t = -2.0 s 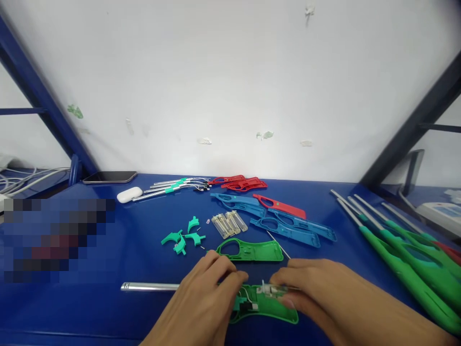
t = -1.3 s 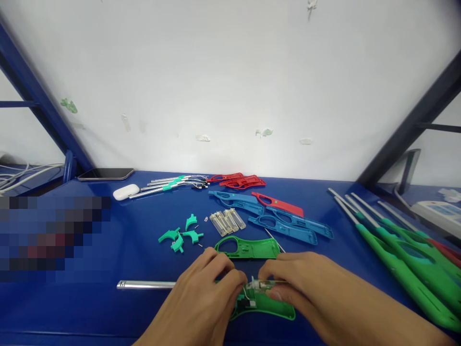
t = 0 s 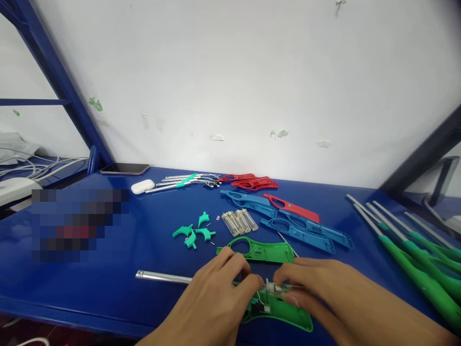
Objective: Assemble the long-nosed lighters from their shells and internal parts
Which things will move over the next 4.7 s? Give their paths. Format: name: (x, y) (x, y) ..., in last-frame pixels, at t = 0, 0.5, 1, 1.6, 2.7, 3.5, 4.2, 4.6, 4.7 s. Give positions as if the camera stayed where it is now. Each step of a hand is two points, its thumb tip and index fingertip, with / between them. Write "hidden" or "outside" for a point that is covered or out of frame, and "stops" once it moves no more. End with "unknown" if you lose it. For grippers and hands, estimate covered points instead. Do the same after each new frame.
left hand: (233, 286)/(257, 294) (233, 287)/(259, 290) (235, 289)/(258, 291) (232, 291)/(258, 293) (235, 290)/(255, 296) (242, 281)/(258, 292) (241, 282)/(259, 296) (244, 284)/(262, 298) (247, 284)/(264, 292)
right hand: (284, 286)/(272, 299) (281, 282)/(270, 290) (283, 282)/(268, 288) (275, 297)/(269, 273) (281, 298)/(274, 270) (281, 295)/(273, 266) (278, 307)/(270, 278) (277, 307)/(271, 279) (277, 300)/(272, 278)

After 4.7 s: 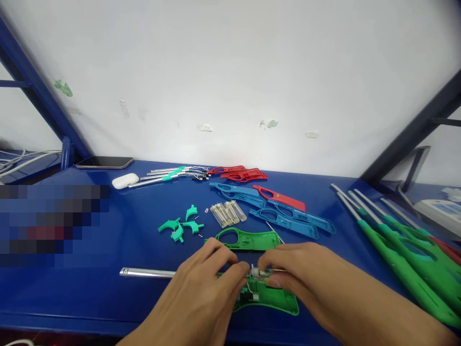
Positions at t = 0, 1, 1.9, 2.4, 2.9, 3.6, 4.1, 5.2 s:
clear gas tank: (264, 273) (267, 278) (271, 281) stops
left hand: (233, 274)/(250, 280) (241, 299)/(249, 288) (242, 299)/(248, 287) (243, 300)/(250, 288) (244, 300)/(252, 289) (244, 298)/(252, 291) (245, 299)/(254, 290) (248, 299)/(254, 284)
right hand: (263, 287)/(259, 266) (266, 277)/(259, 253) (262, 290)/(256, 266) (263, 291)/(257, 265) (287, 292)/(253, 284) (303, 298)/(256, 273) (305, 303)/(256, 274) (291, 290)/(267, 279)

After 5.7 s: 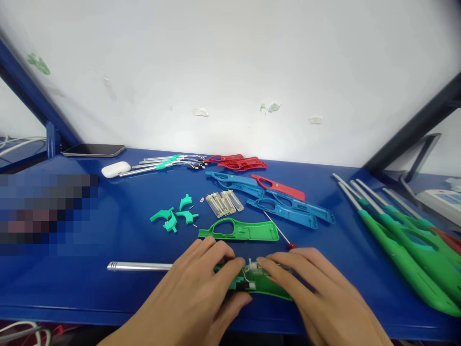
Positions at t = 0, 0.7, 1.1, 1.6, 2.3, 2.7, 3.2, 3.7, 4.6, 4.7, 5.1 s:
clear gas tank: (264, 268) (266, 272) (267, 272) (267, 272) (266, 272) (265, 272) (265, 273) (269, 268) (272, 270) (272, 271) (274, 273)
left hand: (241, 289)/(245, 277) (242, 289)/(253, 265) (241, 287)/(253, 266) (241, 285)/(251, 268) (240, 287)/(248, 278) (243, 286)/(249, 277) (242, 288)/(249, 279) (244, 278)/(246, 279) (249, 284)/(253, 269) (248, 284)/(253, 270) (247, 284)/(252, 274)
right hand: (284, 297)/(258, 264) (278, 304)/(257, 268) (281, 304)/(254, 269) (278, 305)/(255, 268) (276, 297)/(254, 263) (272, 295)/(255, 263) (291, 277)/(255, 268) (303, 277)/(263, 266) (296, 282)/(264, 267) (293, 287)/(263, 270) (284, 284)/(273, 288)

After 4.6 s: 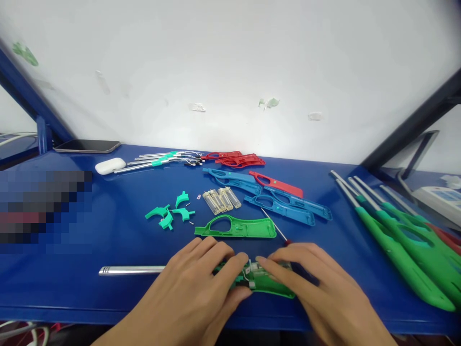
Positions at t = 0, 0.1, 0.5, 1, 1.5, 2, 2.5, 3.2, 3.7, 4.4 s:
green lighter shell half: (240, 228) (240, 228) (240, 228) (240, 228) (240, 228) (240, 228) (240, 228) (239, 229) (247, 240) (243, 255)
left hand: (246, 282)/(250, 266) (244, 281)/(249, 267) (244, 282)/(249, 272) (244, 283)/(249, 273) (244, 284)/(249, 280) (245, 282)/(248, 284) (248, 284)/(251, 288) (201, 233)/(216, 222) (202, 236)/(213, 228) (207, 247)/(216, 246)
right hand: (293, 279)/(261, 264) (289, 284)/(260, 267) (281, 281)/(269, 285) (281, 290)/(255, 270) (281, 290)/(248, 265) (283, 274)/(258, 271) (292, 258)/(275, 250) (267, 239)/(252, 221) (289, 254)/(273, 235) (286, 267)/(266, 256)

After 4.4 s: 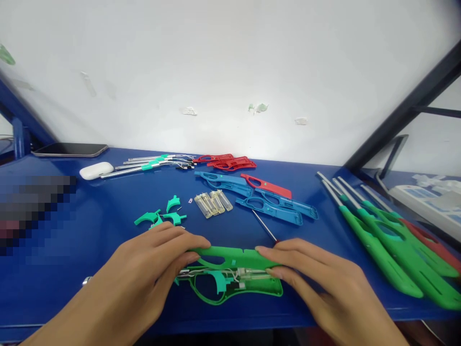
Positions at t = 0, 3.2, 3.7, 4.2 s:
green lighter shell half: (234, 258) (234, 284) stops
right hand: (275, 267)/(256, 257) (273, 292)/(258, 263) (270, 290)/(256, 265) (274, 287)/(256, 266)

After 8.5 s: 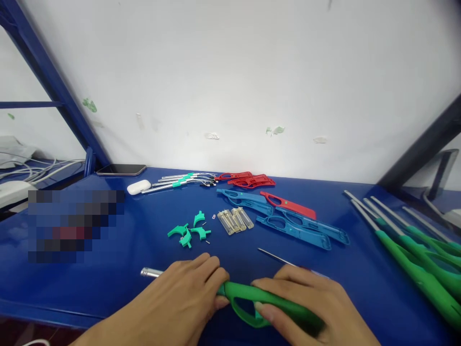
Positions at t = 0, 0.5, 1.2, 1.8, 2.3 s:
screwdriver with red and black handle: (297, 267) (295, 265) (308, 264) (307, 266) (307, 268)
left hand: (216, 296)/(226, 291) (190, 225)/(194, 230) (195, 220)/(195, 223) (188, 237)/(194, 239) (189, 234)/(219, 229)

